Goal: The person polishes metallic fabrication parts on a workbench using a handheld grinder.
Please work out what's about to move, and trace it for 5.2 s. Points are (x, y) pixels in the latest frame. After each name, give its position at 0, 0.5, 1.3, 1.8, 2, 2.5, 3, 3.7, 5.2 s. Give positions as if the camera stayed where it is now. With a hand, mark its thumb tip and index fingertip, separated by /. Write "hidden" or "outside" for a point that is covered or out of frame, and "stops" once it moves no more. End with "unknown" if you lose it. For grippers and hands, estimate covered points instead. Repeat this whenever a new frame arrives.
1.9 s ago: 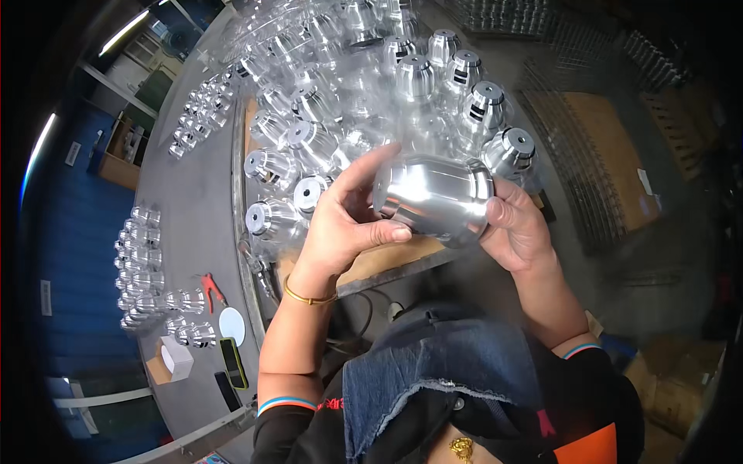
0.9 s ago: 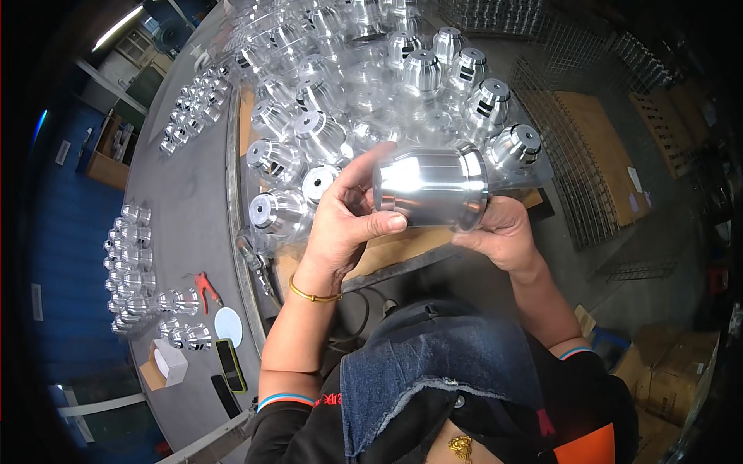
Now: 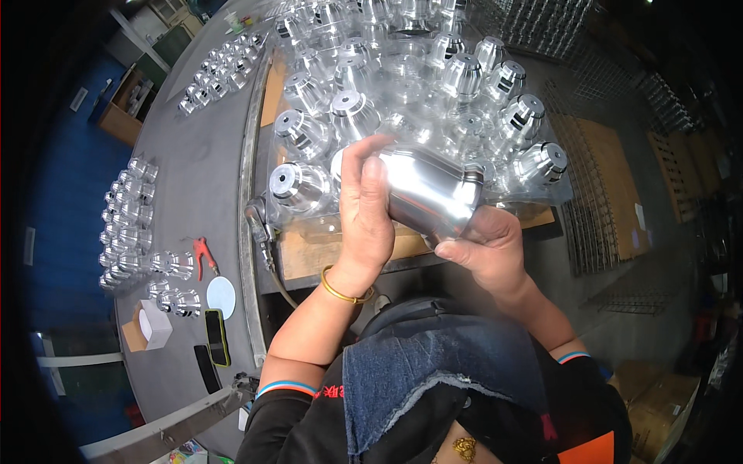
shiny metal cup-shaped housing: (427, 191) (410, 185) (422, 204) (389, 195) (295, 169) (166, 220) (199, 207) stops
shiny metal cup-shaped housing: (540, 164) (540, 164) (540, 164) (540, 164) (540, 164) (540, 164) (540, 164) (540, 164) (502, 196)
left hand: (374, 160)/(385, 139) (361, 165)/(365, 145) (428, 239)/(382, 179) (404, 232)/(338, 174) (313, 199)/(254, 169) (176, 218)/(151, 231) (214, 216)/(190, 203) (478, 167)/(494, 103) (485, 215)/(482, 136)
right hand: (436, 250)/(435, 224) (441, 225)/(430, 204) (459, 165)/(438, 178) (463, 142)/(429, 170) (483, 155)/(441, 172) (522, 192)/(504, 195) (500, 203)/(484, 208) (551, 231)/(531, 232) (539, 241)/(528, 206)

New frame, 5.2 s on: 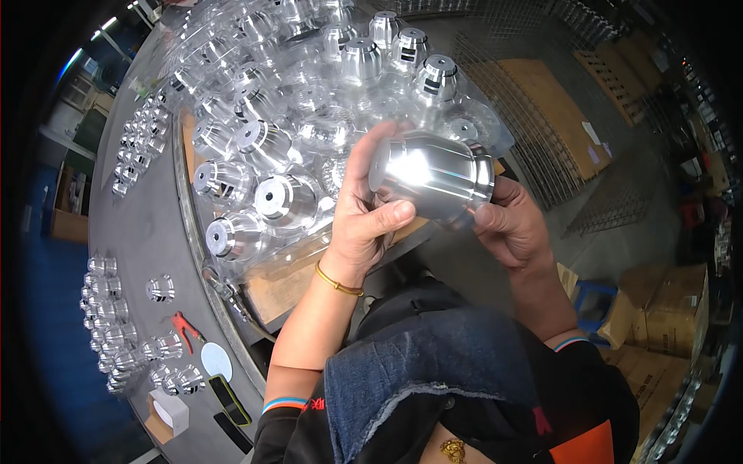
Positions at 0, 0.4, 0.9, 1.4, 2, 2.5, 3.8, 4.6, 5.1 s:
shiny metal cup-shaped housing: (432, 176) (406, 174) (395, 177) (368, 181) (173, 291) (173, 307) stops
shiny metal cup-shaped housing: (361, 60) (361, 60) (361, 60) (361, 60) (361, 60) (361, 60) (429, 143) (396, 184) (398, 182)
left hand: (415, 209)/(388, 121) (387, 211)/(363, 121) unknown
right hand: (486, 213)/(463, 177) (447, 227)/(430, 190) (424, 233)/(416, 206) (404, 240)/(395, 211) (407, 210)/(392, 186) (401, 214)/(392, 191) (511, 134)/(483, 118) (432, 198)/(402, 172) (382, 241)/(381, 223)

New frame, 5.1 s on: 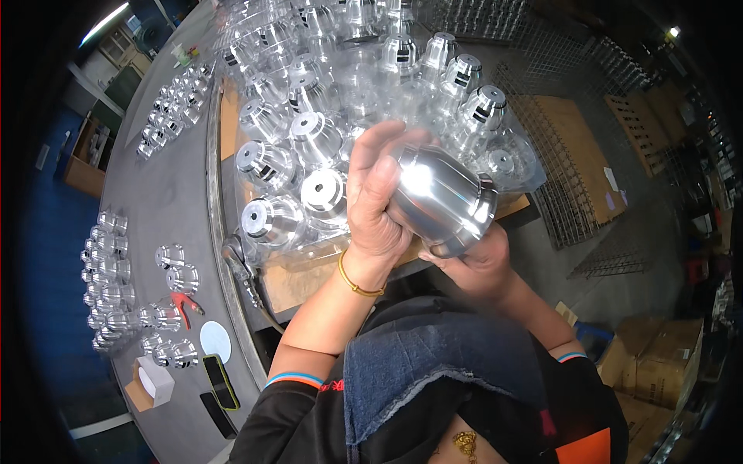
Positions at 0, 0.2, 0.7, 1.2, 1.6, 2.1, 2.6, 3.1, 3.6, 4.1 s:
shiny metal cup-shaped housing: (441, 198) (437, 202) (442, 199) (493, 137) (499, 135) (469, 135) (418, 190) (375, 206) (217, 221) (203, 289)
left hand: (385, 160)/(395, 124) (382, 162)/(395, 128) (386, 146)/(404, 126) (479, 209)/(455, 133) (481, 212)/(460, 138) (455, 207)/(429, 139) (423, 231)/(364, 132) (378, 240)/(331, 157) (241, 242)/(187, 209) (213, 290)/(196, 276)
right hand: (424, 250)/(428, 233) (448, 256)/(439, 219) (492, 202)/(467, 183) (523, 186)/(512, 155) (531, 179)/(517, 152) (507, 173)/(490, 142) (477, 150)/(437, 158) (419, 151)/(382, 164) (386, 163)/(347, 164) (451, 180)/(428, 177)

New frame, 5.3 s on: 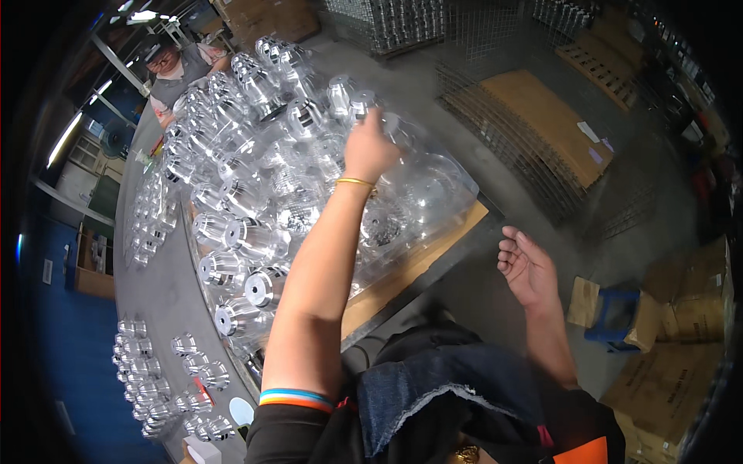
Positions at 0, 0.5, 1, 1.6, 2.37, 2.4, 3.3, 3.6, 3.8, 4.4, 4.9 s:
shiny metal cup-shaped housing: (396, 135) (396, 215) (359, 242) (344, 247) (339, 252) (339, 252) (325, 257) (322, 254) (322, 254) (343, 263) (349, 263)
left hand: (405, 149)/(380, 112) (390, 259)/(350, 171) (346, 293)/(306, 203) (328, 298)/(291, 211) (321, 302)/(287, 221) (321, 301)/(287, 222) (318, 300)/(274, 232) (319, 301)/(268, 236) (327, 301)/(269, 245) (339, 297)/(315, 299) (366, 307)/(292, 263)
right hand: (522, 235)/(507, 230) (462, 194)/(422, 187) (391, 265)/(365, 238) (361, 299)/(346, 271) (354, 315)/(345, 289) (354, 315)/(344, 289) (349, 305)/(331, 277) (349, 299)/(331, 281) (346, 287)/(336, 279) (358, 252)/(343, 259) (362, 269)/(352, 253)

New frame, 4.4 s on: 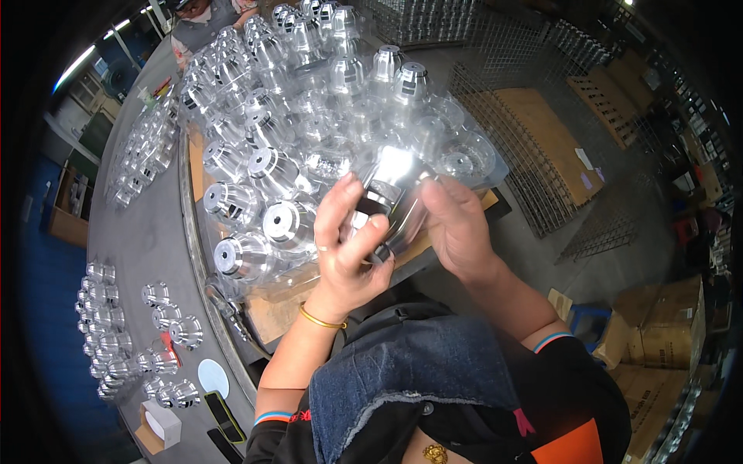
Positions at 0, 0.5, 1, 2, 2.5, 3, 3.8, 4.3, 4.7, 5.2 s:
shiny metal cup-shaped housing: (390, 203) (397, 203) (396, 198) (378, 199) (376, 195) (374, 200) (309, 237) (265, 268) (255, 287) (261, 319)
handheld pneumatic grinder: (219, 292) (219, 292) (219, 292) (219, 292) (219, 292) (219, 292) (219, 292) (219, 292) (219, 292) (229, 278)
left hand: (383, 237)/(385, 220) (414, 248)/(357, 182) (425, 251)/(358, 172) (398, 242)/(339, 173) (393, 240)/(332, 168) (374, 230)/(328, 168) (301, 269)/(252, 221) (258, 303)/(221, 261) (216, 303)/(205, 270) (236, 287)/(206, 277)
right hand: (432, 183)/(409, 190) (437, 198)/(426, 183) (446, 202)/(442, 183) (423, 210)/(415, 191) (425, 208)/(411, 194) (427, 211)/(404, 191) (351, 190)/(301, 208) (298, 219)/(264, 232) (276, 259)/(250, 263) (277, 316)/(261, 308)

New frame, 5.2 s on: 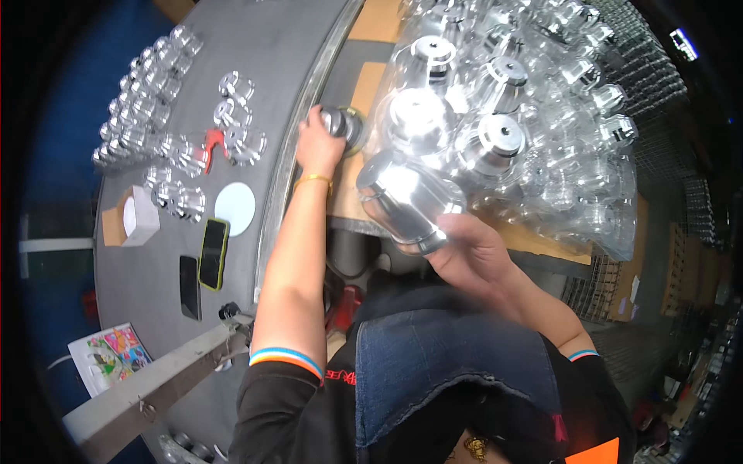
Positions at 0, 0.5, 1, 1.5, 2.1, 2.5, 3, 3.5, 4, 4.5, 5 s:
shiny metal cup-shaped housing: (410, 201) (377, 210) (364, 203) (375, 196) (368, 197) (369, 193) (364, 191) (367, 189) (377, 217) (370, 201) (366, 207)
handheld pneumatic grinder: (339, 125) (298, 214) (355, 244) (339, 227) (336, 230) (345, 229) (351, 225) (342, 223) (339, 221) (348, 227) (351, 242)
left hand: (340, 138)/(317, 107) (298, 236)/(266, 202) (340, 269)/(330, 221) (330, 250)/(319, 202) (326, 252)/(315, 204) (329, 254)/(321, 205) (334, 253)/(325, 203) (330, 246)/(319, 199) (324, 247)/(319, 200) (333, 248)/(325, 208) (347, 265)/(340, 228)
right hand: (445, 214)/(411, 187) (383, 227)/(375, 208) (365, 218)/(353, 215) (387, 195)/(371, 192) (377, 199)/(362, 202) (373, 202)/(356, 200) (369, 204)/(357, 200) (375, 196)/(361, 192) (375, 199)/(359, 197) (373, 186)/(365, 193) (376, 182)/(371, 199)

